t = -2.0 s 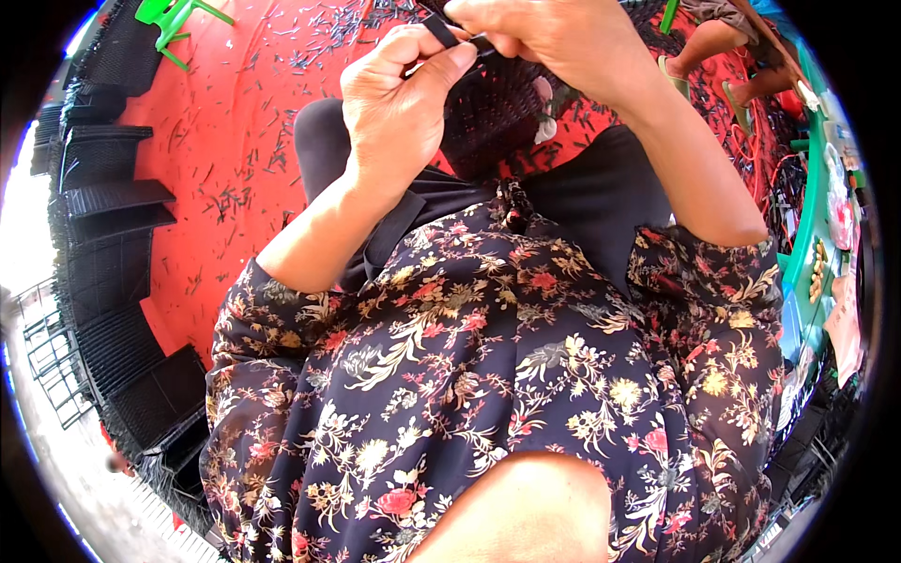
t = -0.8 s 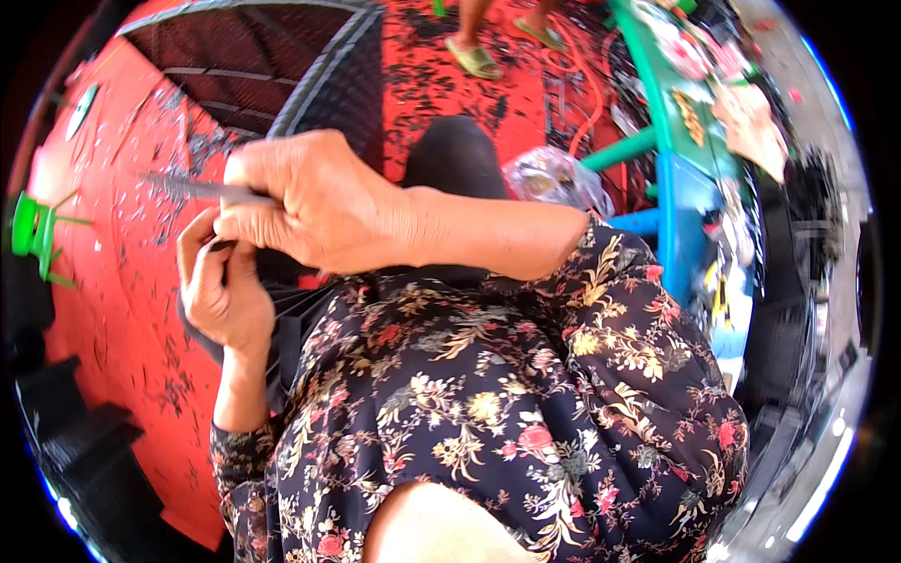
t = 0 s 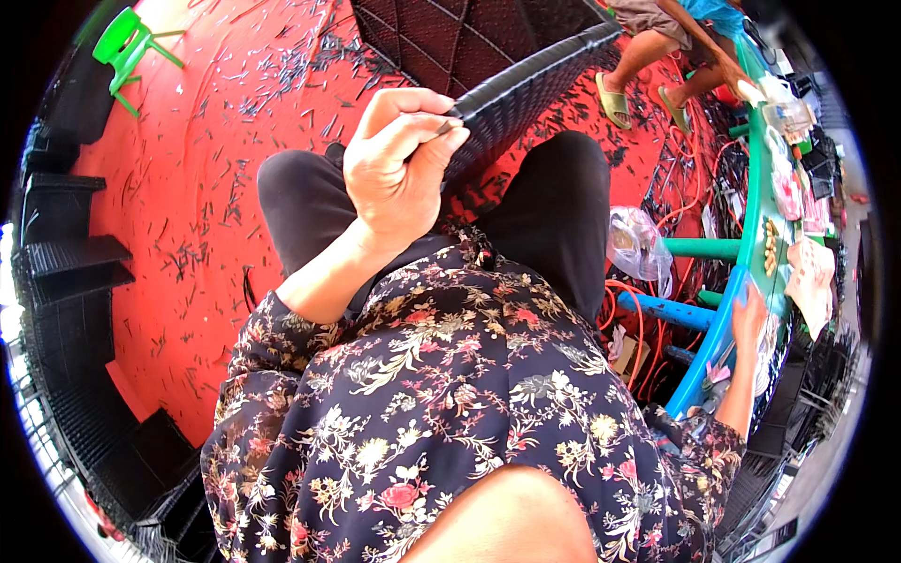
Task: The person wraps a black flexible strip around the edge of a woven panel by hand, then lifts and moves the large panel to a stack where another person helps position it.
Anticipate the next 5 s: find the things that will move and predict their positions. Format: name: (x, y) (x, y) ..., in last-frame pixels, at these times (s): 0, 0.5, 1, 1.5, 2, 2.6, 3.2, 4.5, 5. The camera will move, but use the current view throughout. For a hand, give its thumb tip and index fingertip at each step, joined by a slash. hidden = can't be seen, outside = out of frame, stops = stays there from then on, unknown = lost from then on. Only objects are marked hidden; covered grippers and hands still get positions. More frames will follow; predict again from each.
large black woven panel: (486, 63) (410, 46) (466, 125) (480, 134) (486, 126) (478, 128) (488, 131) (486, 127) (481, 126)
black flexible strip: (445, 127) (444, 118) (427, 110) (433, 122) (432, 121) (425, 119) (434, 121) (432, 111) (435, 104)
left hand: (462, 130)/(450, 128) (463, 128)/(453, 126) (449, 126)/(418, 107) (458, 139)/(424, 108) (456, 135)/(423, 105) (455, 135)/(416, 108) (447, 135)/(424, 109) (411, 108)/(420, 94) (416, 110)/(424, 93)
right hand: (741, 301)/(751, 283) (455, 101)/(443, 83) (442, 94)/(442, 92) (451, 97)/(444, 98) (451, 104)/(435, 105) (433, 99)/(458, 100) (455, 109)/(484, 110) (450, 107)/(436, 103) (443, 94)/(434, 93)

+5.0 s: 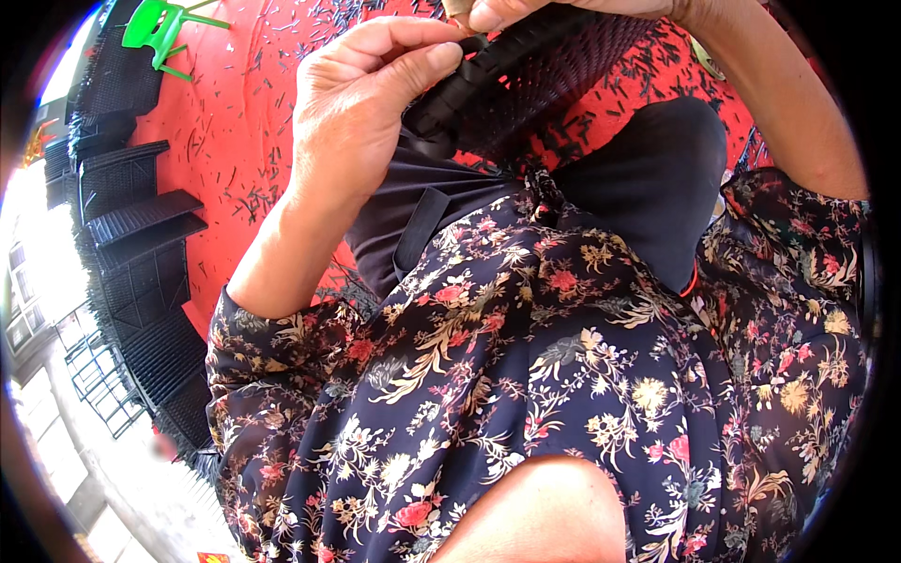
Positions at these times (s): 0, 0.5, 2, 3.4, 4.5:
large black woven panel: (535, 73) (531, 75) outside (533, 38) (540, 37)
black flexible strip: (472, 45) (456, 62) (550, 42) (466, 22) (476, 51)
left hand: (447, 54)/(457, 33) (434, 74)/(424, 48) (569, 66)/(535, 41) (504, 44)/(464, 36) (510, 76)/(442, 36)
right hand: (480, 33)/(470, 33) (472, 62)/(462, 59) (550, 46)/(554, 49) outside (494, 27)/(477, 40)

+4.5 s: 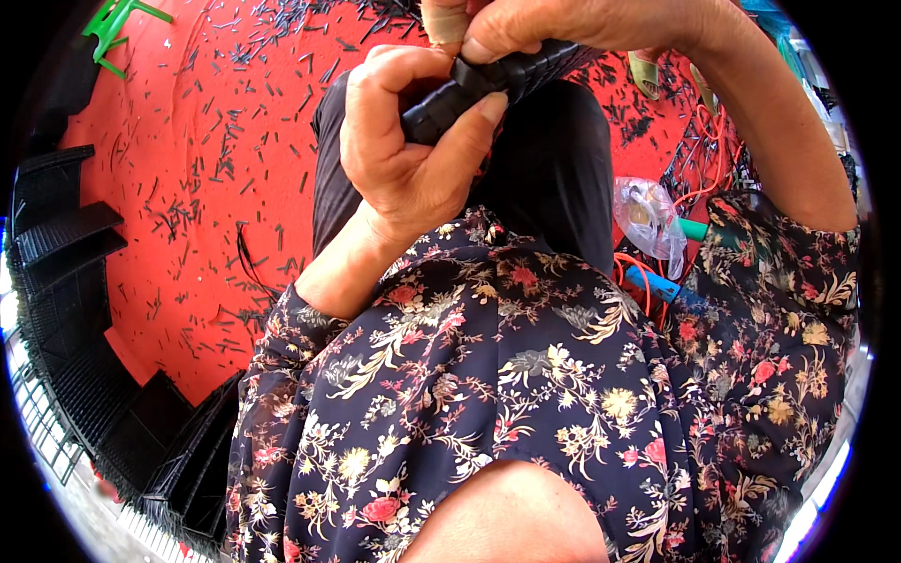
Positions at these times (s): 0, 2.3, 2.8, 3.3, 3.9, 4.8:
large black woven panel: (528, 70) (516, 83) (518, 88) (503, 71) (555, 72) (548, 64)
black flexible strip: (469, 75) (492, 79) (497, 83) (457, 78) (494, 59) (487, 71)
left hand: (491, 104)/(440, 55) (488, 105)/(468, 59) (499, 106)/(472, 67) (480, 92)/(462, 50) (505, 78)/(485, 37) (497, 96)/(463, 53)
right hand: (495, 54)/(474, 64) (553, 70)/(510, 78) (565, 79)/(507, 82) (486, 55)/(524, 60) (507, 20)/(522, 7) (500, 52)/(514, 43)

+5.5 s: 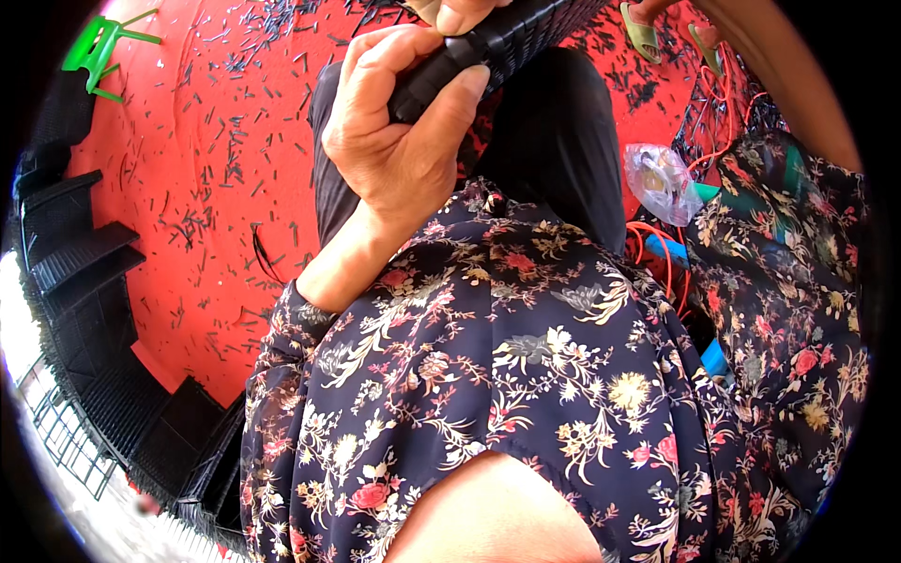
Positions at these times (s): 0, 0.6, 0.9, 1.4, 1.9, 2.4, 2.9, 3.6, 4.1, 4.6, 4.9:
large black woven panel: (528, 31) (522, 40) (500, 3) outside outside outside outside outside outside outside outside
black flexible strip: (460, 49) (458, 46) (476, 38) (480, 18) (486, 14) (485, 21) (477, 21) (436, 42) (415, 45) (430, 41) (437, 41)
left hand: (475, 76)/(433, 36) (468, 73)/(430, 35) (472, 61)/(445, 26) (477, 35)/(464, 4) (485, 31)/outside (481, 40)/(476, 1) (465, 42)/(473, 5) (430, 27)/(425, 28) (398, 27)/(405, 28) (412, 23)/(420, 21) (416, 24)/(426, 22)
right hand: (451, 25)/(454, 20) (470, 12)/(469, 9) (508, 51)/(500, 74) (493, 12)/(506, 34) (497, 7)/(517, 32) (503, 21)/(510, 42) (490, 17)/(496, 45) (448, 54)/(454, 72) (428, 53)/(428, 65) (446, 49)/(450, 32) (454, 44)/(466, 31)

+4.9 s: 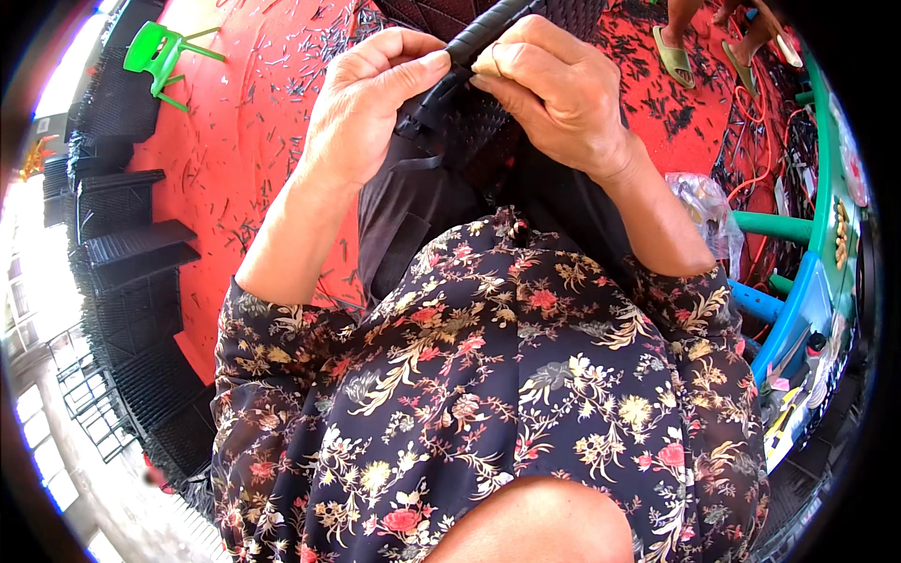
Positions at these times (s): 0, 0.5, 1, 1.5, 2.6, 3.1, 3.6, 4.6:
large black woven panel: (486, 20) outside outside outside outside outside outside (475, 45)
black flexible strip: (459, 73) (470, 66) (531, 49) (490, 86) (485, 46) (481, 50) (483, 33) (480, 31)
left hand: (438, 57)/(450, 53) (466, 59)/(467, 54) (513, 50)/(494, 42) (471, 78)/(461, 57) (457, 37)/(461, 15) (451, 39)/(460, 17) (452, 27)/(460, 4) (453, 20)/(460, 3)
right hand: (475, 77)/(484, 64) (490, 75)/(492, 65) (544, 64)/(550, 69) (502, 100)/(507, 85) (494, 54)/(502, 46) (499, 66)/(506, 56) (492, 42)/(503, 36) (489, 50)/(496, 46)

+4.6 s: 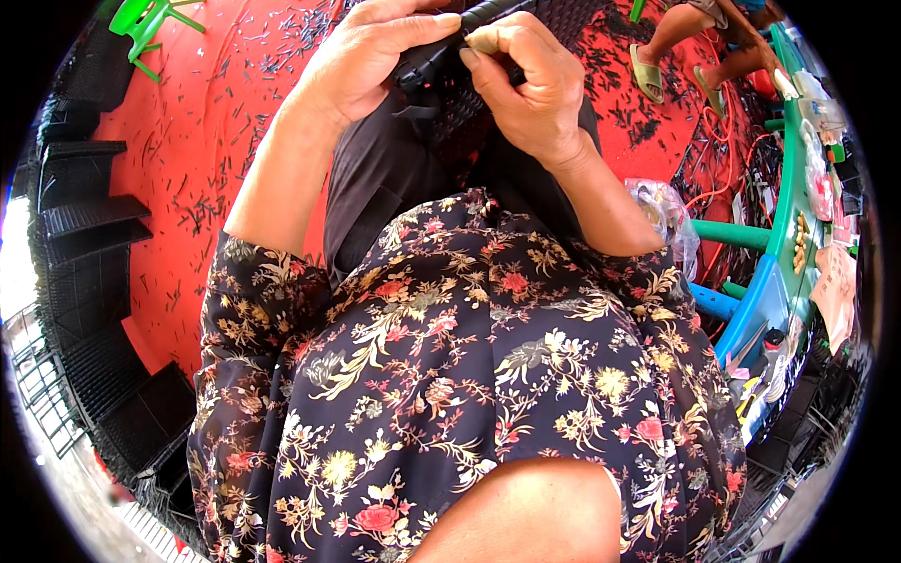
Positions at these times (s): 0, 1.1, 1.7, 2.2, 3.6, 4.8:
large black woven panel: (458, 42) (452, 65) (453, 82) (457, 87) (468, 78) (472, 92)
black flexible strip: (465, 31) (463, 25) (457, 39) (470, 36) (486, 37) (473, 40)
right hand: (469, 48)/(477, 45) (482, 22)/(489, 28) (473, 50)/(473, 43) (485, 30)/(484, 30) (490, 60)/(491, 49) (481, 50)/(477, 46)

